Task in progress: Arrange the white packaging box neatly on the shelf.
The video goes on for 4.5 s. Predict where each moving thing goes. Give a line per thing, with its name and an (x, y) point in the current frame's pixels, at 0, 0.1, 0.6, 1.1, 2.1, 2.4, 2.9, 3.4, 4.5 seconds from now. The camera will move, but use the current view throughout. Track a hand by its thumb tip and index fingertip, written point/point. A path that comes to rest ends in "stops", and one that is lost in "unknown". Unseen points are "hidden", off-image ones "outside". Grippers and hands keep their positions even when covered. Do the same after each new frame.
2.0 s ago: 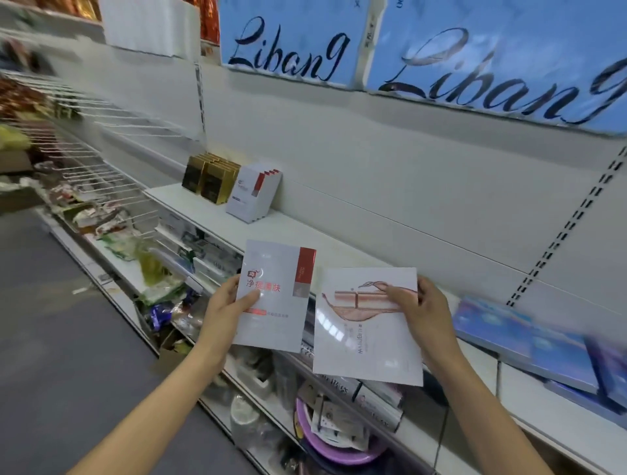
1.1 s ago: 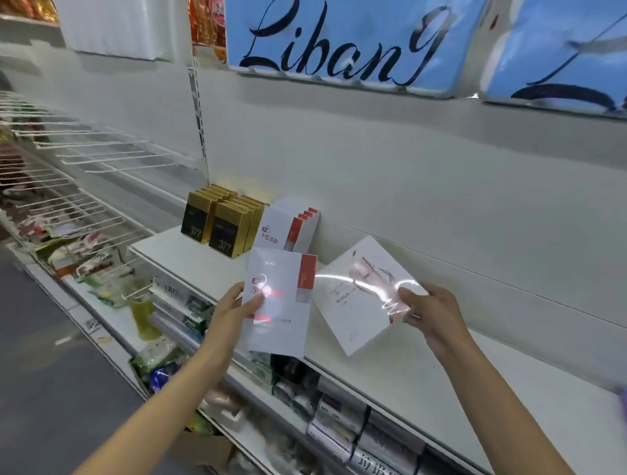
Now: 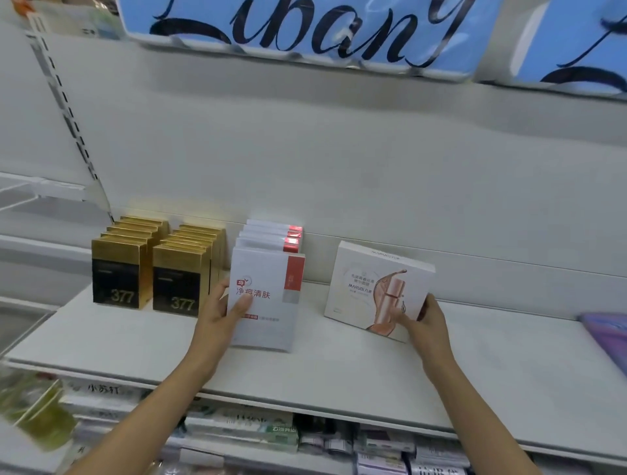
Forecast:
white box with rose-gold bottle picture: (378, 292) (377, 290) (392, 277) (374, 276) (358, 269) stops
left hand: (248, 294)/(245, 283) (244, 293)/(240, 279) (253, 292)/(235, 266) (257, 298)/(243, 275) (291, 311)/(293, 290) (431, 347)/(438, 316) outside outside outside
right hand: (390, 313)/(403, 294) (394, 305)/(404, 291) (408, 294)/(415, 281) (391, 289)/(398, 276) (409, 302)/(421, 274) (496, 362)/(497, 333) outside outside outside

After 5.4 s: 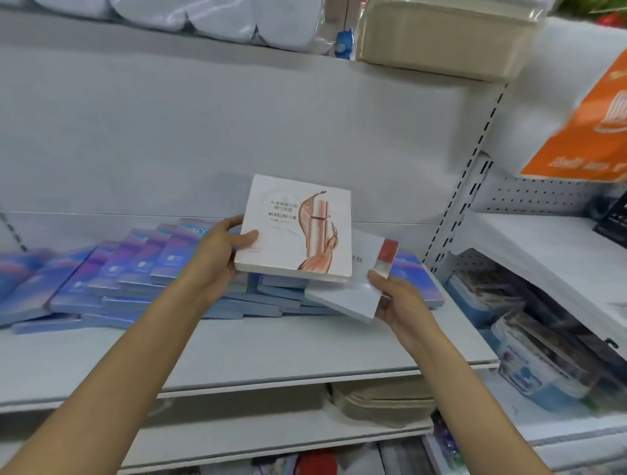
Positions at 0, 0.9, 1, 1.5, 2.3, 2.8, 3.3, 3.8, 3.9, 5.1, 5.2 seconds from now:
white box with rose-gold bottle picture: (296, 227) outside outside outside outside outside outside outside outside outside outside
white box with red corner stripe: (355, 276) (17, 280) outside outside outside outside outside outside outside outside outside
left hand: (255, 237)/(253, 220) outside outside outside outside outside outside outside outside outside outside
right hand: (368, 273)/(364, 271) (54, 286)/(55, 266) outside outside outside outside outside outside outside outside outside

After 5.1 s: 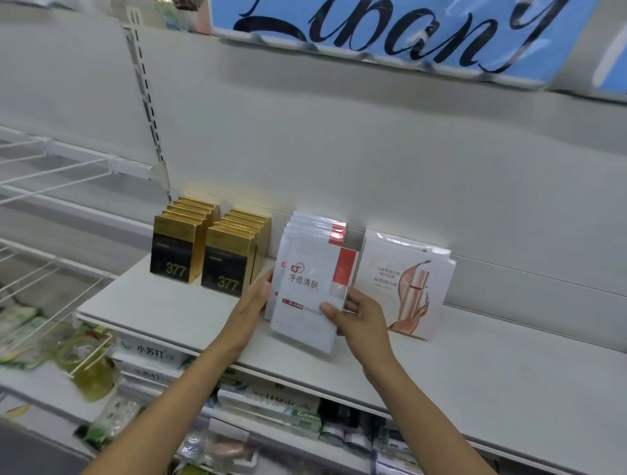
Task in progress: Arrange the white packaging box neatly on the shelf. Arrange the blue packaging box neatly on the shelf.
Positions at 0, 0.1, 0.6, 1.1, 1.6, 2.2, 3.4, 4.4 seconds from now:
white box with red corner stripe: (312, 296) (306, 295) (305, 296) (303, 293) (296, 293) stops
left hand: (275, 279)/(284, 265) (282, 286)/(285, 267) (284, 293)/(282, 268) (283, 293)/(283, 272) (305, 278)/(305, 251) (532, 381)/(528, 347) outside outside
right hand: (324, 304)/(326, 291) (314, 302)/(316, 290) (316, 298)/(318, 283) (317, 297)/(317, 281) (382, 318)/(380, 291) (580, 401)/(577, 368) outside outside

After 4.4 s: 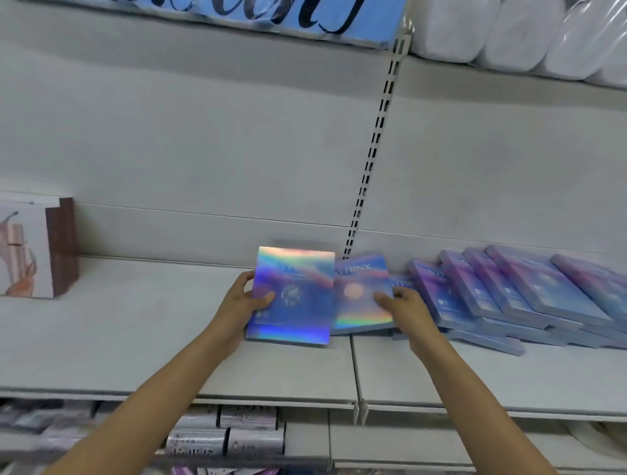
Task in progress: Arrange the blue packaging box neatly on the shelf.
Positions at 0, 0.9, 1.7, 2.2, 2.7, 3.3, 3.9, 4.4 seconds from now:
blue holographic SYRINX box: (292, 296) (154, 247) (159, 248) (148, 245) (138, 243) stops
blue holographic SYRINX box: (362, 293) (207, 258) (226, 248) (231, 249) (236, 243) stops
blue holographic SYRINX box: (402, 287) (402, 287) (402, 287) (402, 287) (402, 287) (406, 306) (393, 308) (355, 282)
blue holographic SYRINX box: (441, 296) (441, 296) (441, 296) (441, 296) (441, 296) (441, 296) (443, 297) (402, 307)
left hand: (274, 297)/(269, 281) (109, 240)/(120, 239) (115, 242)/(121, 238) (121, 257)/(88, 221) (278, 298)/(290, 271) (429, 308)/(399, 287) (412, 307)/(407, 304) (369, 297)/(364, 283)
right hand: (376, 293)/(378, 303) (243, 265)/(242, 256) (252, 256)/(256, 250) (255, 259)/(264, 251) (361, 296)/(366, 274) (442, 348)/(439, 306) (431, 340)/(421, 300) (419, 306)/(420, 287)

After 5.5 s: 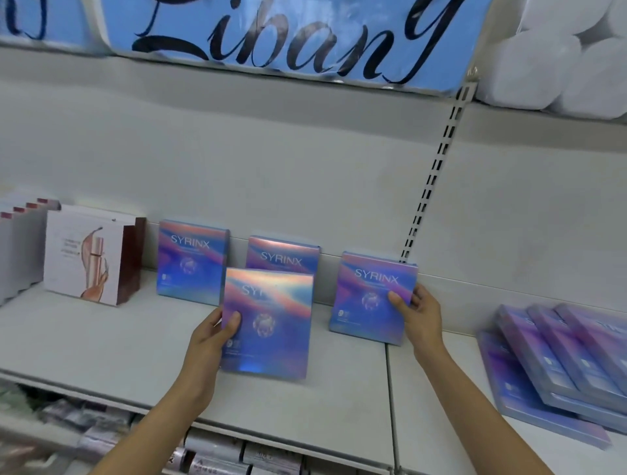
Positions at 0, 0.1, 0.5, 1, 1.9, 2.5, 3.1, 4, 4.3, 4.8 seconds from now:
blue holographic SYRINX box: (283, 259) (283, 259) (283, 259) (283, 259) (279, 280) (280, 280) (277, 276) stops
blue holographic SYRINX box: (266, 323) (273, 324) (308, 322) (356, 327) (379, 312) (373, 308) stops
blue holographic SYRINX box: (372, 299) (373, 299) (376, 298) (377, 263) stops
blue holographic SYRINX box: (534, 349) (534, 349) (534, 349) (534, 349) (534, 349) (534, 349) (534, 349) (538, 349) (530, 355) (493, 344)
blue holographic SYRINX box: (568, 348) (568, 348) (568, 348) (568, 348) (568, 348) (568, 348) (568, 348) (568, 348) (588, 355) (546, 341)
left hand: (238, 316)/(247, 309) (245, 316)/(254, 310) (280, 310)/(285, 306) (271, 301)/(267, 279) (262, 305)/(246, 268) (253, 293)/(244, 269) (427, 361)/(435, 338) (570, 358)/(576, 345) (572, 355)/(566, 354) (547, 362)/(511, 331)
right hand: (390, 294)/(395, 286) (390, 294)/(395, 287) (387, 298)/(396, 286) (377, 333)/(384, 318) (389, 312)/(406, 298) (385, 313)/(399, 300) (503, 383)/(510, 351) (583, 421)/(588, 371) (615, 413)/(601, 369) (596, 368)/(604, 334)

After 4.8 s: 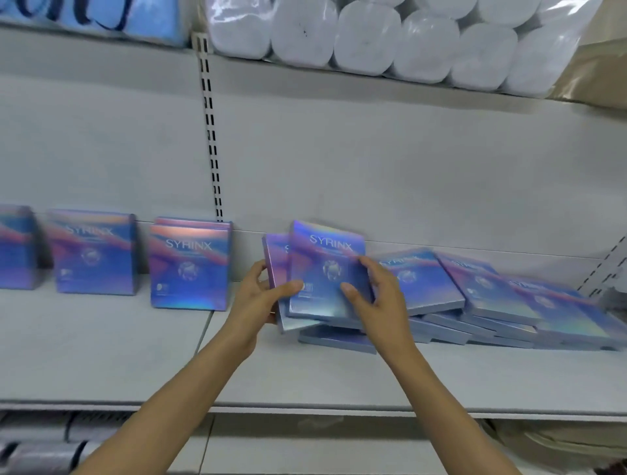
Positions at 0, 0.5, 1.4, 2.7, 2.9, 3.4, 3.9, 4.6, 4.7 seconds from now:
blue holographic SYRINX box: (280, 281) (164, 282) outside (35, 263) (33, 263) (34, 264) (37, 257) stops
blue holographic SYRINX box: (329, 273) (246, 272) (87, 281) (66, 262) (79, 263) stops
left hand: (302, 285)/(286, 266) (151, 285)/(142, 271) outside outside outside outside outside (193, 321)/(207, 293) (234, 328)/(243, 299)
right hand: (343, 285)/(358, 258) (261, 279)/(266, 267) (83, 285)/(102, 268) (72, 265)/(85, 253) (82, 264)/(107, 251) (90, 262)/(110, 253) (70, 276)/(87, 247) (225, 338)/(242, 307) (265, 346)/(280, 315)

